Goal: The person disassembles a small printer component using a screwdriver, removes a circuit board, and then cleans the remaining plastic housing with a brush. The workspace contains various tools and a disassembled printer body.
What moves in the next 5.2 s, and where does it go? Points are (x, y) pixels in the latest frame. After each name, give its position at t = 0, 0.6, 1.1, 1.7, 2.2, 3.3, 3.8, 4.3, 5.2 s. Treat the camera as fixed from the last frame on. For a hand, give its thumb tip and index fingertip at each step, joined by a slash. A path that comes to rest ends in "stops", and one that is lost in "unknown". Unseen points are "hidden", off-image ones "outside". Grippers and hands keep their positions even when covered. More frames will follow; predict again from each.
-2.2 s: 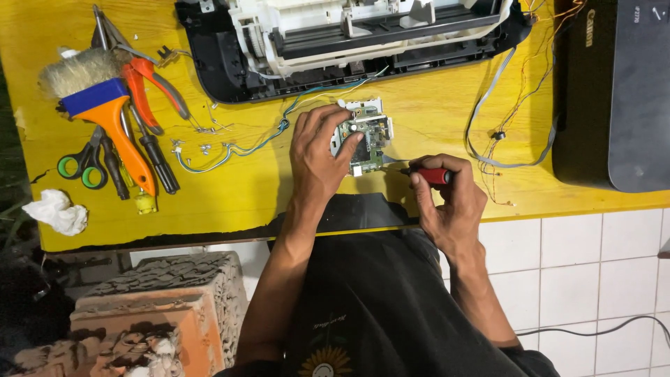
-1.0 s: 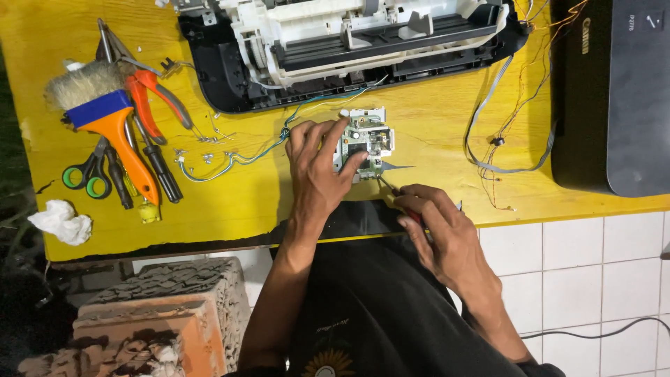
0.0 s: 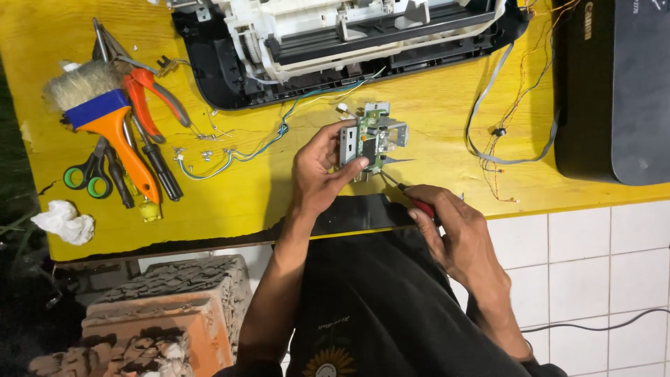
red-handled screwdriver: (419, 203) (428, 197) (435, 196) (412, 189) (396, 177) (408, 185) (411, 174) (390, 163) (373, 150)
green circuit board: (370, 142) (378, 138) (375, 139) (380, 142) (374, 143) (376, 141) (337, 131) (324, 132) (325, 137)
gray metal board bracket: (368, 138) (377, 134) (375, 134) (379, 138) (373, 138) (374, 137) (330, 126) (317, 129) (325, 134)
left hand: (367, 165)/(355, 127) (368, 161)/(357, 133) (362, 161)/(353, 131) (363, 159)/(362, 133) (360, 161)/(361, 133) (354, 163)/(360, 135) (336, 143)/(329, 115) (345, 155)/(337, 115) (350, 154)/(341, 127)
right hand: (406, 209)/(406, 197) (417, 201)/(414, 186) (422, 202)/(427, 184) (416, 194)/(408, 179) (412, 199)/(401, 180) (410, 195)/(415, 191) (407, 183)/(401, 167) (395, 175)/(386, 158) (389, 179)/(373, 151)

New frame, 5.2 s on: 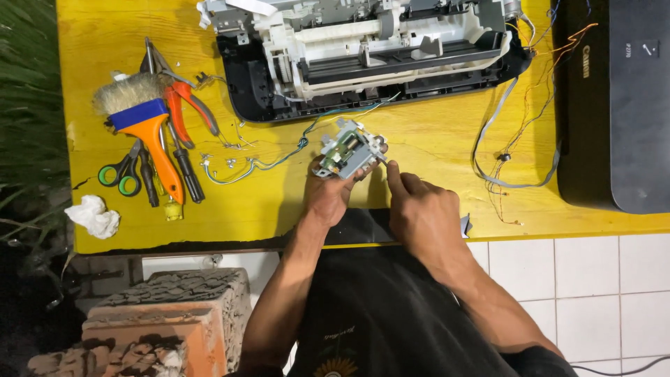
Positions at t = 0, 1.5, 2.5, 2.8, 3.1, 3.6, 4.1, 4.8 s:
red-handled screwdriver: (389, 165) (404, 179) (405, 167) (436, 155) (448, 169) (449, 106) (454, 97) (462, 84)
green circuit board: (345, 152) (349, 151) (354, 138) (370, 124) (365, 134) (350, 48) (360, 59) (364, 61)
gray metal board bracket: (345, 149) (348, 148) (348, 135) (367, 121) (360, 131) (342, 42) (353, 54) (357, 55)
left hand: (368, 168)/(361, 143) (367, 164)/(367, 147) (378, 150)/(375, 144) (398, 144)/(400, 126) (397, 138)/(403, 138) (366, 83)/(363, 70) (362, 108)/(358, 87) (360, 96)/(362, 104)
right hand: (403, 194)/(390, 167) (395, 181)/(401, 154) (401, 171)/(407, 167) (443, 155)/(434, 152) (446, 179)/(431, 160) (433, 105)/(420, 74) (445, 124)/(421, 85) (453, 82)/(473, 110)

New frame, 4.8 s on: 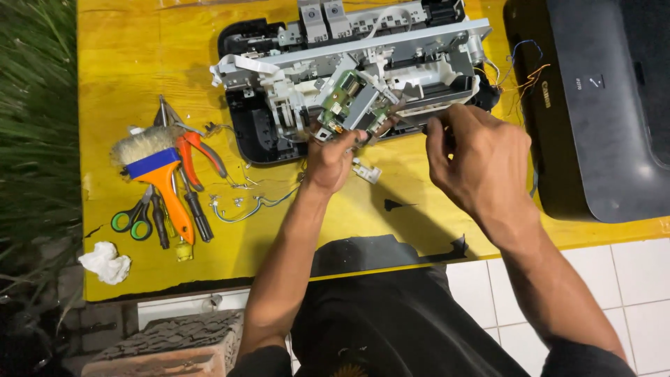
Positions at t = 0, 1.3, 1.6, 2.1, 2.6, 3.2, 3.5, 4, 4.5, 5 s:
red-handled screwdriver: (444, 121) (483, 122) (475, 116) (488, 115) (485, 119) (479, 127) (484, 112) (505, 94) (512, 109) (486, 103)
green circuit board: (357, 105) (369, 123) (389, 138) (397, 144) (399, 144) (404, 144) (400, 145) (408, 154) (415, 161) (357, 120)
gray metal board bracket: (351, 101) (362, 118) (383, 133) (392, 140) (394, 139) (399, 139) (395, 141) (403, 149) (410, 155) (350, 116)
left hand: (356, 135)/(358, 141) (371, 143)/(375, 139) (388, 153)/(418, 143) (392, 155)/(423, 153) (394, 157)/(422, 154) (400, 156)/(429, 157) (394, 154)/(426, 156) (401, 165)/(422, 166) (412, 177)/(430, 162) (362, 153)/(337, 166)
right hand: (436, 120)/(456, 141) (440, 123)/(483, 109) (459, 128)/(488, 86) (462, 123)/(490, 105) (460, 137)/(492, 117) (460, 147)/(492, 112) (473, 142)/(485, 113) (472, 133)/(503, 96) (462, 144)/(498, 110) (435, 126)/(491, 99)

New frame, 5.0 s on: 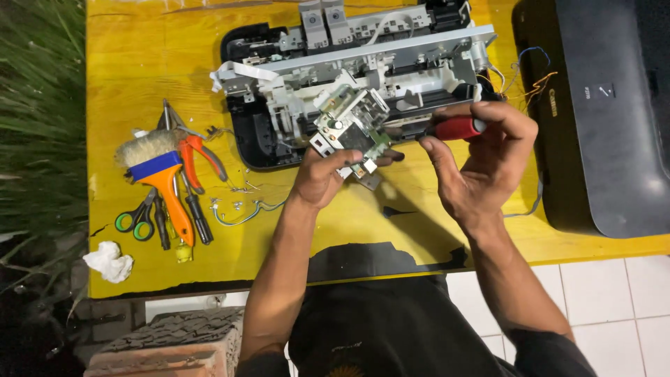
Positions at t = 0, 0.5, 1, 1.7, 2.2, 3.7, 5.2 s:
red-handled screwdriver: (452, 129) (462, 140) (465, 167) (408, 174) stops
green circuit board: (353, 127) (345, 118) (347, 122) (346, 151) (349, 154) (358, 150) (360, 157)
gray metal board bracket: (347, 123) (339, 114) (341, 117) (340, 147) (343, 150) (356, 148) (357, 153)
left hand: (358, 159)/(333, 172) (363, 146)/(370, 110) (374, 152)/(375, 114) (355, 180)/(365, 148) (349, 182)/(349, 154) (367, 173)/(354, 181) (364, 181)/(369, 167)
right hand: (425, 137)/(481, 112) (453, 136)/(468, 114) (452, 161)/(461, 158) (407, 178)/(403, 173) (367, 195)/(371, 193) (376, 154)/(379, 158) (383, 173)/(385, 172)

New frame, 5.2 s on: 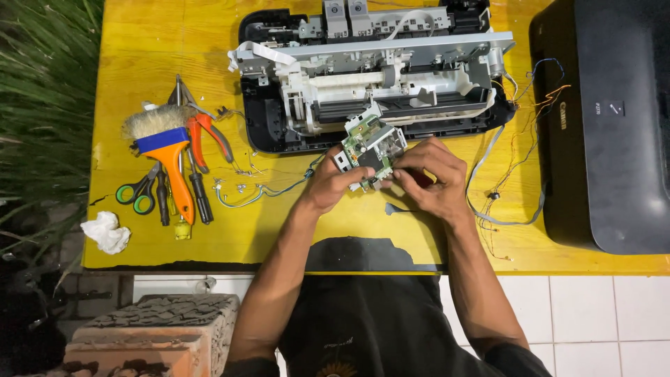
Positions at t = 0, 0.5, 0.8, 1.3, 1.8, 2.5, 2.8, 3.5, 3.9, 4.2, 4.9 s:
green circuit board: (370, 150) (370, 156) (371, 155) (368, 156) (382, 192) (392, 181) (394, 181) (395, 175) (382, 191) (384, 187) (388, 188)
gray metal board bracket: (366, 146) (367, 152) (367, 151) (365, 152) (376, 188) (395, 178) (396, 178) (397, 173) (377, 186) (378, 185) (383, 188)
left hand: (371, 175)/(377, 161) (371, 172)/(382, 159) (370, 171)/(379, 158) (364, 170)/(365, 160) (392, 204)/(382, 202) (371, 212)/(364, 192) (371, 216)/(366, 194) (370, 207)/(367, 187) (362, 193)/(362, 182) (362, 200)/(362, 184) (374, 210)/(376, 175)
right hand: (391, 169)/(392, 167) (388, 175)/(390, 174) (393, 175)/(394, 175) (409, 176)/(410, 175) (402, 194)/(408, 194) (320, 208)/(324, 209) (321, 211)/(322, 204) (311, 196)/(310, 186) (413, 173)/(424, 149) (374, 217)/(415, 162) (388, 217)/(422, 168)

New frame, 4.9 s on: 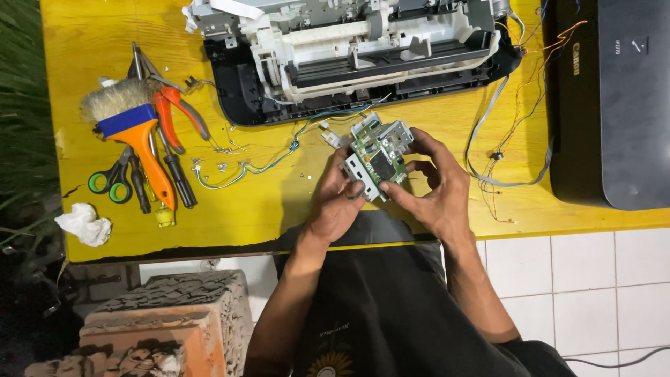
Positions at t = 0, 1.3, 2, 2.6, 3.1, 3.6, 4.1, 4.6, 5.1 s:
green circuit board: (379, 157) (376, 159) (374, 164) (375, 169) (390, 190) (439, 157) (430, 156) (402, 156) (398, 163)
gray metal board bracket: (374, 157) (369, 159) (363, 161) (361, 158) (356, 158) (360, 162) (358, 160) (348, 152) (337, 153)
left hand: (364, 183)/(366, 143) (375, 200)/(352, 134) (358, 199)/(341, 133) (366, 203)/(348, 134) (355, 199)/(341, 135) (349, 195)/(338, 131) (344, 192)/(334, 132) (329, 181)/(330, 134) (318, 183)/(323, 140)
right hand: (381, 189)/(416, 132) (381, 192)/(410, 144) (380, 198)/(403, 150) (382, 204)/(405, 157) (410, 222)/(419, 172) (474, 178)/(432, 160) (465, 176)/(429, 162) (409, 183)/(421, 159) (402, 188)/(416, 164)

